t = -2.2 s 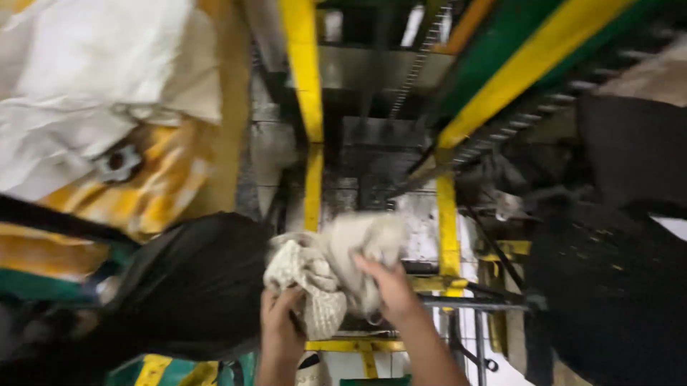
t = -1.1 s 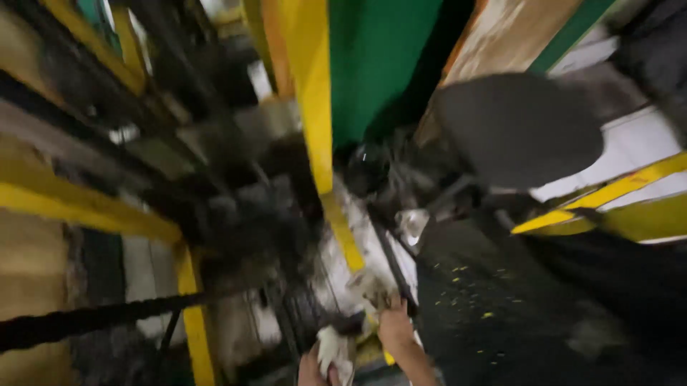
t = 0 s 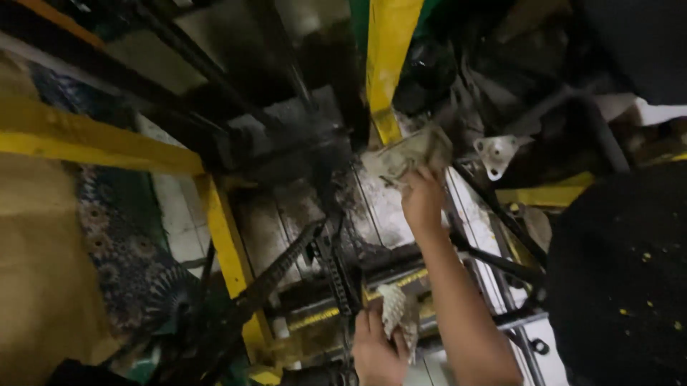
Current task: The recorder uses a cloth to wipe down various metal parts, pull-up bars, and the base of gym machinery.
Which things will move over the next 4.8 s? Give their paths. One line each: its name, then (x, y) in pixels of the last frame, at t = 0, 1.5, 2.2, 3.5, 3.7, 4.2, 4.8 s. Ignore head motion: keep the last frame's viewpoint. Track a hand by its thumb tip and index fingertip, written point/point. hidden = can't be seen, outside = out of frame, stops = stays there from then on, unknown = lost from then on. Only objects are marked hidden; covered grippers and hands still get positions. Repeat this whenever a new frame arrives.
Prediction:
beige cleaning rag: (408, 158) (405, 119) (443, 297) (257, 349) (239, 302) (219, 198) (224, 202)
white knitted cloth: (398, 313) (406, 314) outside (418, 312) (395, 325) (414, 309) (413, 310)
left hand: (393, 330)/(378, 302) (406, 332)/(388, 301) outside (229, 360)/(217, 358) (255, 298)/(239, 293) (231, 195)/(209, 185) (244, 197)/(213, 192)
right hand: (406, 176)/(404, 168) (395, 143)/(399, 135) (502, 309)/(474, 300) (413, 335)/(432, 328) (398, 337)/(410, 332) (422, 327)/(433, 324) (421, 330)/(433, 327)

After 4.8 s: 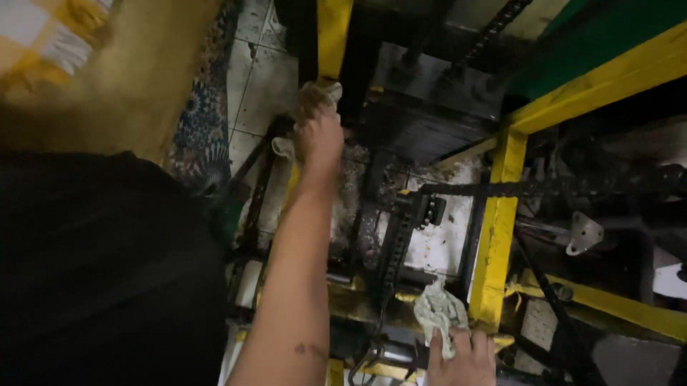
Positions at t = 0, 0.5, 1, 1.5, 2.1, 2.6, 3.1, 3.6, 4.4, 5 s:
beige cleaning rag: (313, 109) (306, 151) (317, 120) (306, 108) (317, 121) (307, 153) (304, 236) (299, 379) hidden hidden
white knitted cloth: (440, 314) (438, 309) (371, 280) (374, 273) (387, 278) (401, 289) (460, 347) (470, 338) (416, 290) (472, 259)
left hand: (333, 118)/(312, 92) (321, 164)/(310, 133) (326, 138)/(320, 109) (314, 122)/(317, 91) (330, 131)/(327, 97) (319, 184)/(311, 142) (295, 248)/(293, 232) (310, 360)/(294, 348) outside/(379, 353) outside/(390, 344)
right hand: (439, 336)/(453, 340) (436, 323)/(449, 323) (353, 281)/(367, 283) (357, 300)/(371, 302) (379, 284)/(392, 288) (416, 289)/(424, 295) (487, 349)/(504, 346) (498, 332)/(513, 337) (427, 280)/(408, 263) (446, 270)/(447, 254)

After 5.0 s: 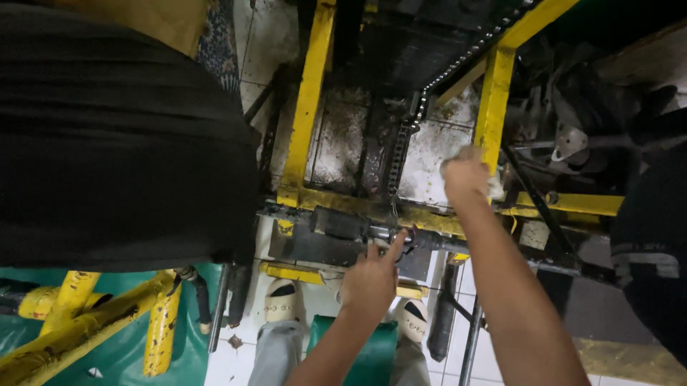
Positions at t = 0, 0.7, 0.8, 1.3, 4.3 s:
beige cleaning rag: hidden (363, 359) (356, 342) (367, 316) (422, 320)
white knitted cloth: (472, 172) (387, 294) (486, 259) (467, 254) hidden
left hand: (394, 272)/(400, 230) (357, 314)/(359, 300) (346, 315)/(349, 299) (345, 288)/(351, 272) outside
right hand: (449, 184)/(450, 170) (411, 304)/(423, 282) (479, 282)/(496, 260) (468, 269)/(484, 241) (425, 344)/(439, 322)

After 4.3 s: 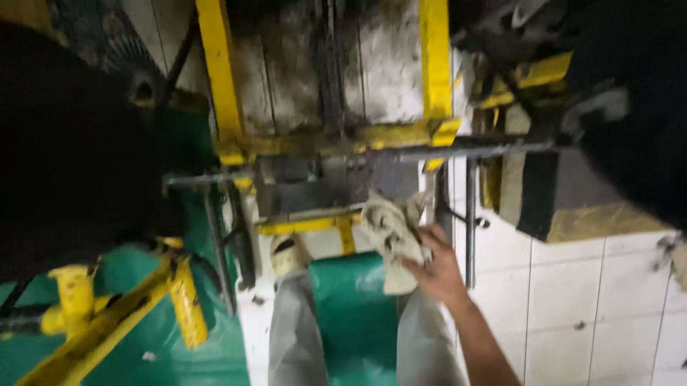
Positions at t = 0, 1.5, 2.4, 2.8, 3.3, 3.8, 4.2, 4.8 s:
beige cleaning rag: (393, 238) (403, 182) (366, 212) (417, 240) (370, 230) (293, 155) (279, 155) (320, 139)
white knitted cloth: hidden (274, 228) (285, 227) (329, 208) (283, 235) (277, 172) (256, 168) (258, 167)
left hand: (375, 353)/(372, 339) (265, 230)/(268, 220) (253, 202)/(252, 199) (305, 177)/(310, 186) (261, 213)/(269, 216) (257, 170)/(259, 175) (221, 165)/(219, 173) (222, 166)/(227, 173)
right hand: (400, 260)/(409, 235) (413, 181)/(411, 177) (381, 200)/(374, 197) (437, 227)/(430, 224) (419, 202)/(404, 184) (264, 150)/(255, 130) (261, 130)/(240, 128) (297, 132)/(292, 134)

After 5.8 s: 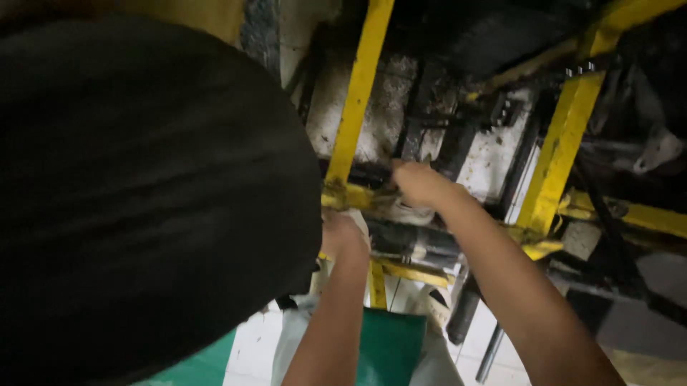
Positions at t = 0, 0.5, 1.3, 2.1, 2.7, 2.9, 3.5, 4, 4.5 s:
beige cleaning rag: (408, 204) (346, 100) (324, 135) (483, 220) (489, 226) (499, 229) (562, 156) (609, 51) (600, 53)
white knitted cloth: (356, 223) hidden hidden (337, 210) (336, 214) (339, 212) (397, 197) (469, 180) (471, 206)
left hand: (322, 207)/(316, 211) (317, 219)/(318, 235) (302, 204)/(294, 223) (287, 221)/(273, 228) (288, 215)/(279, 218) (286, 213)/(279, 221) (275, 214)/(265, 224) (502, 211)/(512, 192) (516, 221)/(524, 201)
right hand: (390, 181)/(382, 166) (343, 124)/(355, 88) (347, 170)/(342, 149) (458, 204)/(453, 195) (444, 206)/(445, 204) (502, 223)/(489, 212) (524, 172)/(535, 139) (557, 85)/(587, 39) (551, 83)/(580, 35)

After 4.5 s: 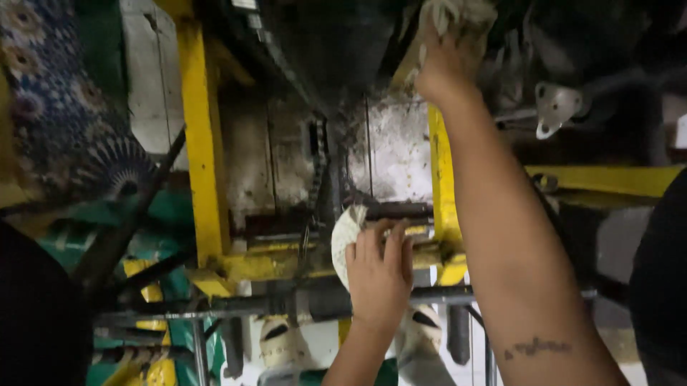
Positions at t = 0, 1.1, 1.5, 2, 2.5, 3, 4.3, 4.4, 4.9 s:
beige cleaning rag: (456, 24) (458, 76) (511, 199) (456, 195) (490, 289) (500, 286) (264, 263) (265, 280) (208, 182)
white knitted cloth: (349, 242) (356, 241) (354, 237) (353, 233) (307, 286) (176, 367) (226, 325) (232, 310) hidden
left hand: (408, 242)/(404, 219) (411, 239)/(403, 216) (410, 232)/(402, 212) (409, 230)/(400, 211) (315, 279)/(287, 277) (191, 355)/(177, 354) (220, 289)/(215, 286) (218, 276)/(218, 281) (240, 265)/(243, 277)
right hand: (424, 69)/(428, 12) (430, 130)/(442, 83) (486, 182)/(483, 170) (456, 223)/(452, 216) (456, 304)/(483, 272) (482, 315)/(484, 281) (283, 294)/(281, 273) (247, 305)/(246, 281) (214, 214)/(199, 189)

